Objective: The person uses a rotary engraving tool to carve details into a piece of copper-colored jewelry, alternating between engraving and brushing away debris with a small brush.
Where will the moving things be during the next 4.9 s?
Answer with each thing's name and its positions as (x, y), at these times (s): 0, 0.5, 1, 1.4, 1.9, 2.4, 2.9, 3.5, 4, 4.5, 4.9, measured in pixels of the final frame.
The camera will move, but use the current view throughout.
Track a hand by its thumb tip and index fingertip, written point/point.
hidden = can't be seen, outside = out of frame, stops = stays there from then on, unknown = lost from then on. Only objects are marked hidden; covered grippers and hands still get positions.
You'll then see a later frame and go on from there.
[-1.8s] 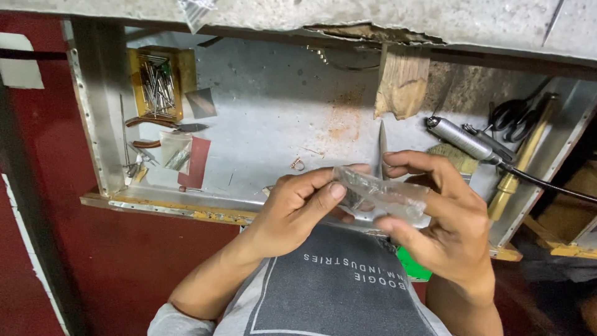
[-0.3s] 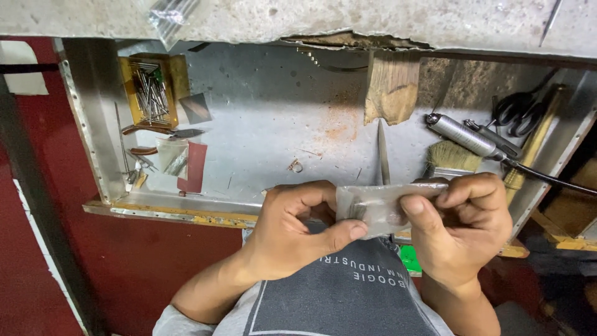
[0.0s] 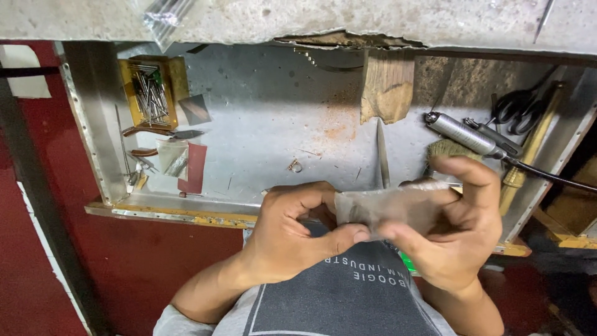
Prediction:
clear plastic bag of small burs: (390, 211) (394, 201) (397, 204) (398, 208) (399, 209) (397, 204) (404, 210) (393, 207) (392, 205) stops
left hand: (367, 230)/(355, 227) (354, 209)/(356, 198) (353, 209)/(352, 202) (355, 208)/(352, 204) (350, 208)/(352, 223) (347, 209)/(352, 219) (363, 223)/(350, 216) (365, 227)/(348, 199) (369, 234)/(351, 204) (366, 228)/(353, 211) (360, 224)/(352, 207)
right hand: (389, 227)/(449, 165) (371, 221)/(408, 167) (372, 222)/(408, 162) (378, 221)/(407, 161) (377, 221)/(404, 160) (376, 216)/(405, 159) (375, 225)/(413, 165) (383, 219)/(432, 166) (383, 216)/(426, 166) (398, 208)/(424, 165) (433, 205)/(434, 167)

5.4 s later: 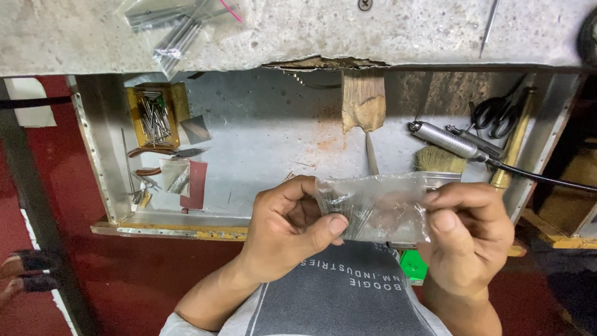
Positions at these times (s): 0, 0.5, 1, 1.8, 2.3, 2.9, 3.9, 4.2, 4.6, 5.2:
clear plastic bag of small burs: (373, 208) (372, 213) (368, 215) (368, 217) (364, 215) (364, 217) (363, 231) (358, 238) (354, 267) (338, 272)
left hand: (341, 223)/(333, 208) (343, 223)/(334, 217) (344, 228)/(333, 209) (349, 230)/(333, 208) (348, 230)/(334, 207) (344, 227)/(341, 201) (341, 225)/(342, 193) (342, 227)/(342, 181) (343, 243)/(343, 194) (330, 255)/(340, 208)
right hand: (443, 216)/(441, 200) (423, 220)/(414, 207) (403, 219)/(405, 213) (407, 214)/(400, 207) (403, 216)/(392, 198) (400, 215)/(388, 200) (391, 231)/(367, 211) (378, 223)/(365, 203) (367, 226)/(364, 215) (355, 223)/(360, 226)

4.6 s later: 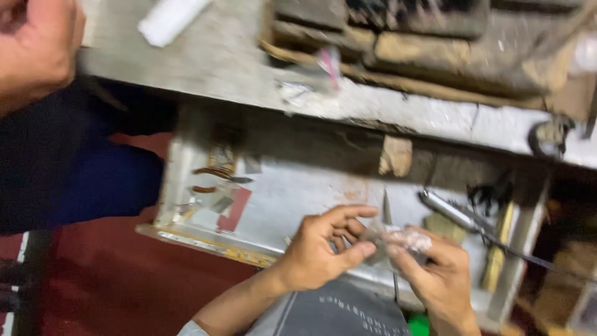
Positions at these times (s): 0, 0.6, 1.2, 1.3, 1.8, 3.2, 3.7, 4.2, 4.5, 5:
clear plastic bag of small burs: (390, 245) (370, 261) (374, 247) (374, 244) (369, 214) (339, 196) (265, 152) (272, 148) stops
copper-colored name ring: (320, 210) (320, 210) (320, 210) (320, 210) (320, 210) (320, 210) (320, 210) (335, 210) (391, 209) (397, 210)
thin steel engraving bur: hidden hidden hidden hidden hidden (445, 215) (438, 208) (435, 218) (433, 226) (430, 223)
left hand: (372, 251)/(375, 212) (356, 268)/(366, 233) (362, 253)/(364, 212) (362, 248)/(365, 208) (360, 230)/(371, 205) (335, 210)/(332, 174) (290, 181)/(283, 169) (338, 219)/(337, 212) (388, 216)/(389, 201) (390, 213)/(395, 195)
right hand: (388, 248)/(386, 240) (375, 252)/(378, 257) (389, 251)/(378, 238) (387, 245)/(377, 234) (374, 228)/(372, 225) (461, 211)/(480, 187) (431, 220)/(441, 201) (436, 217)/(440, 209) (436, 230)/(453, 221) (434, 227)/(450, 221)

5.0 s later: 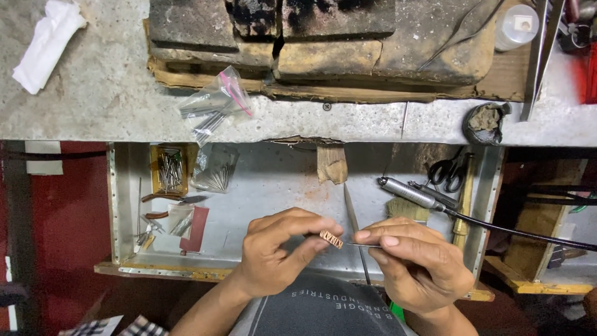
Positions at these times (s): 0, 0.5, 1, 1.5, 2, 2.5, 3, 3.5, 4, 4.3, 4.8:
copper-colored name ring: (330, 239) (335, 242) (333, 244) (341, 242) (314, 240) (333, 245) (333, 240) (333, 245) (332, 251) (335, 259) (334, 261)
thin steel engraving bur: (366, 245) (368, 254) (365, 248) (373, 248) (370, 248) (366, 248) (362, 243) (359, 248) (359, 254) (364, 264) (366, 264)
left hand: (325, 241)/(328, 220) (338, 249)/(337, 229) (332, 248)/(334, 232) (338, 247)/(340, 233) (320, 243)/(318, 231) (336, 253)/(333, 236) (336, 247)/(332, 231) (332, 248)/(331, 236) (333, 252)/(329, 245) (337, 260)/(332, 251) (337, 267)/(333, 251)
right hand: (371, 249)/(384, 242) (379, 258)/(392, 252) (374, 250)/(389, 242) (381, 255)/(391, 248) (354, 253)/(369, 240) (372, 250)/(379, 237) (369, 244)/(376, 232) (373, 256)/(375, 249) (376, 262)/(379, 260) (373, 268)/(382, 267) (383, 270)/(393, 262)

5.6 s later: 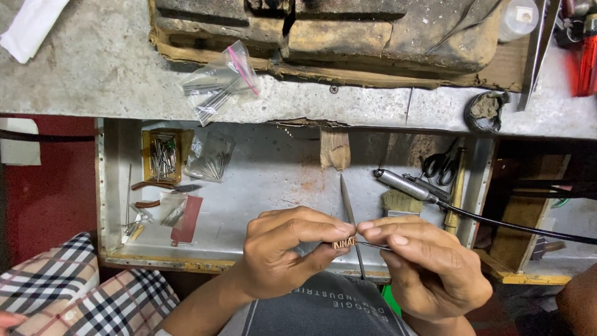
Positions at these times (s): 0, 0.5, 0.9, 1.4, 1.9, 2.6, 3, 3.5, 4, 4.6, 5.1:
copper-colored name ring: (344, 243) (348, 244) (349, 245) (349, 238) (348, 233) (349, 231) (343, 225) (342, 228) (338, 228) (338, 231) (335, 236)
thin steel engraving bur: (371, 245) (379, 245) (378, 245) (378, 244) (376, 240) (377, 243) (371, 248) (367, 252) (362, 250) (360, 252) (357, 256)
left hand: (343, 248)/(343, 233) (348, 251)/(347, 232) (343, 249)/(345, 234) (346, 248)/(347, 233) (349, 249)/(347, 228) (346, 245)/(344, 233) (347, 235)/(339, 225) (346, 236)/(340, 226) (343, 235)/(330, 230) (342, 236)/(327, 231) (339, 238)/(326, 235)
right hand: (387, 251)/(392, 241) (396, 251)/(403, 240) (392, 250)/(402, 240) (386, 248)/(401, 238) (391, 246)/(404, 236) (388, 253)/(398, 242) (374, 260)/(392, 254) (366, 258)/(386, 254) (360, 260)/(381, 257) (359, 266)/(379, 261) (358, 272)/(373, 267)

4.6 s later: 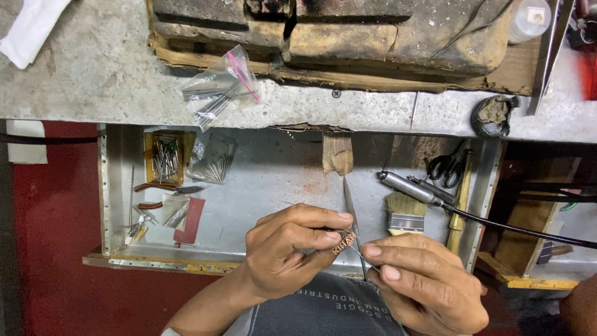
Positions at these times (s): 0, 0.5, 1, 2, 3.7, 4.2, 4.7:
copper-colored name ring: (344, 243) (343, 245) (345, 247) (281, 91) (233, 81) stops
thin steel engraving bur: (366, 259) (362, 263) (366, 265) (386, 231) hidden hidden hidden
left hand: (348, 242)/(333, 239) (345, 245)/(331, 243) (346, 245)/(335, 242) (289, 105)/(279, 77) (227, 156)/(239, 152) unknown
right hand: (365, 273)/(385, 270) (364, 279)/(380, 276) (364, 278)/(382, 270) (390, 236)/(401, 234) unknown

